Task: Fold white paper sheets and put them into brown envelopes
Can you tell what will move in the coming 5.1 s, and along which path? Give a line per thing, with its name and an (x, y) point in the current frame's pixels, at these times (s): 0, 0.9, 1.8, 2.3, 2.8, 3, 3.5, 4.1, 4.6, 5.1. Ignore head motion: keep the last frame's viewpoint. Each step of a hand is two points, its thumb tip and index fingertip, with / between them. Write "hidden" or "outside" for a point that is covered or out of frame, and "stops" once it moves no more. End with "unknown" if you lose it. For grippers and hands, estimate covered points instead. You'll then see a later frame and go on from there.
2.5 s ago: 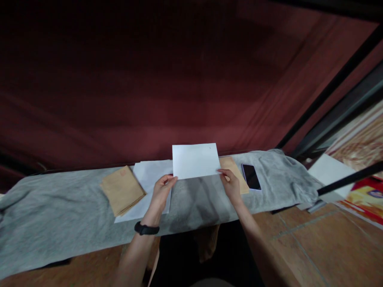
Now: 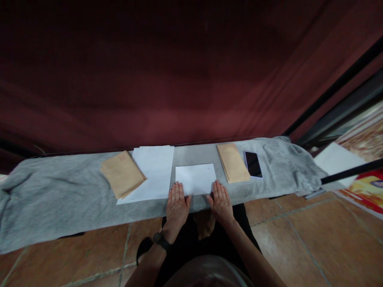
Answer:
left hand: (188, 197)/(181, 185) (196, 182)/(197, 170) (189, 178)/(184, 168) (188, 178)/(182, 168) (188, 179)/(187, 168) (189, 178)/(187, 168) (188, 177)/(183, 168) (195, 181)/(192, 171) (189, 186)/(185, 175) (193, 195)/(188, 183)
right hand: (208, 197)/(214, 183) (195, 176)/(194, 169) (203, 175)/(209, 166) (207, 177)/(214, 168) (193, 178)/(195, 169) (195, 177)/(198, 168) (203, 177)/(209, 167) (204, 178)/(209, 168) (208, 183)/(211, 172) (203, 194)/(208, 182)

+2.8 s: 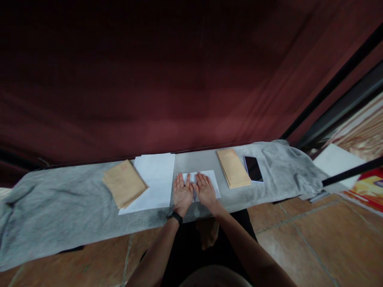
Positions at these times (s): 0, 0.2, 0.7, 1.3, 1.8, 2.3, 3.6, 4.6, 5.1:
left hand: (190, 185)/(188, 175) (190, 185)/(188, 175) (190, 184)/(184, 175) (196, 187)/(193, 178) (190, 192)/(186, 181) (195, 202)/(190, 189) (197, 188)/(199, 178) (201, 204)/(198, 193) (205, 197)/(203, 185)
right hand: (195, 185)/(196, 176) (196, 184)/(199, 174) (204, 183)/(209, 173) (205, 184)/(210, 174) (209, 189)/(212, 178) (205, 201)/(209, 188) (199, 187)/(198, 179) (218, 192)/(217, 184) (213, 184)/(210, 188)

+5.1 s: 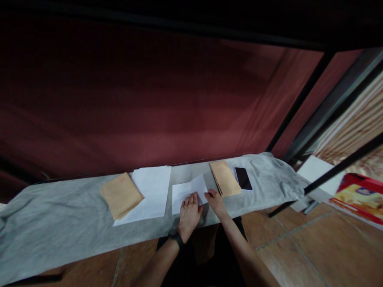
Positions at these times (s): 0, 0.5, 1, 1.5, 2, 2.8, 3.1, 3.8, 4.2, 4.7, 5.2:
white paper sheet: (190, 194) (192, 184) (193, 195) stops
left hand: (199, 205)/(197, 194) (188, 193)/(186, 195) (178, 206)/(174, 196) (194, 208)/(197, 196) (195, 200)/(198, 190) (196, 210)/(198, 197) (197, 212)/(198, 201) (193, 199)/(191, 189) (190, 195)/(183, 185) (184, 198)/(178, 189) (190, 211)/(190, 199)
right hand: (206, 192)/(204, 196) (207, 194)/(205, 197) (210, 203)/(211, 196) (196, 203)/(195, 194) (198, 206)/(197, 196) (195, 194)/(191, 190) (194, 192)/(192, 186) (197, 194)/(198, 184) (199, 194)/(202, 184) (203, 197)/(208, 186) (202, 205)/(202, 195)

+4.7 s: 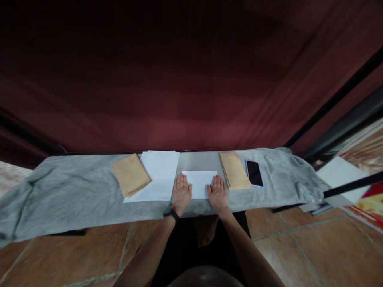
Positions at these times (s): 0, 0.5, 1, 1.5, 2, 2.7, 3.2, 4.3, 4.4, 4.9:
left hand: (190, 186)/(185, 176) (195, 200)/(196, 188) (197, 203)/(198, 190) (192, 203)/(188, 190) (192, 203)/(187, 190) (194, 202)/(188, 189) (207, 191)/(204, 180) (199, 183)/(199, 174) (199, 182)/(198, 173) (197, 183)/(195, 173)
right hand: (209, 187)/(216, 177) (208, 195)/(209, 185) (201, 201)/(204, 190) (211, 203)/(216, 190) (212, 203)/(218, 191) (212, 202)/(219, 191) (212, 204)/(218, 191) (203, 180)/(206, 172) (204, 180)/(208, 171) (209, 183)/(215, 174)

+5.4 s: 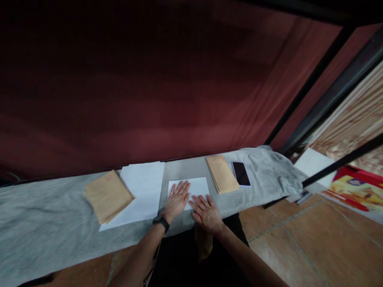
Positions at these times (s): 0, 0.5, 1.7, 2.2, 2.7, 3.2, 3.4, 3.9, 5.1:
left hand: (188, 195)/(191, 185) (191, 186)/(192, 177) (193, 221)/(195, 206) (191, 221)/(196, 208) (191, 220)/(194, 210) (185, 212)/(190, 204) (188, 206)/(192, 197) (190, 193)/(191, 183) (193, 205)/(195, 193)
right hand: (194, 214)/(189, 203) (189, 221)/(187, 207) (203, 207)/(197, 200) (189, 195)/(186, 187) (188, 198)/(186, 189) (190, 217)/(187, 206) (190, 219)/(187, 208) (191, 217)/(186, 207) (199, 208)/(205, 194)

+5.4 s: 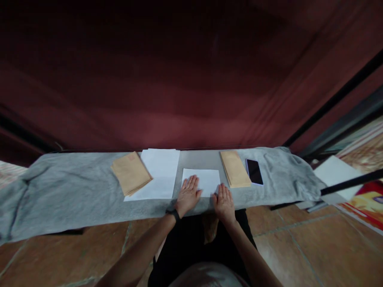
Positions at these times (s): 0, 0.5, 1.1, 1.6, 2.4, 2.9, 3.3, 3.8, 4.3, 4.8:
left hand: (201, 191)/(200, 179) (196, 184)/(198, 173) (190, 191)/(186, 180) (190, 197)/(186, 186) (187, 204)/(193, 192) (189, 193)/(191, 190) (190, 188)/(188, 178) (190, 188)/(189, 178) (201, 189)/(202, 180) (203, 189)/(199, 178)
right hand: (214, 196)/(220, 185) (200, 183)/(200, 175) (216, 187)/(219, 178) (219, 184)/(217, 186) (213, 206)/(209, 203) (218, 193)/(216, 190) (217, 189)/(217, 181) (216, 189)/(217, 181) (205, 194)/(204, 184) (209, 193)/(212, 182)

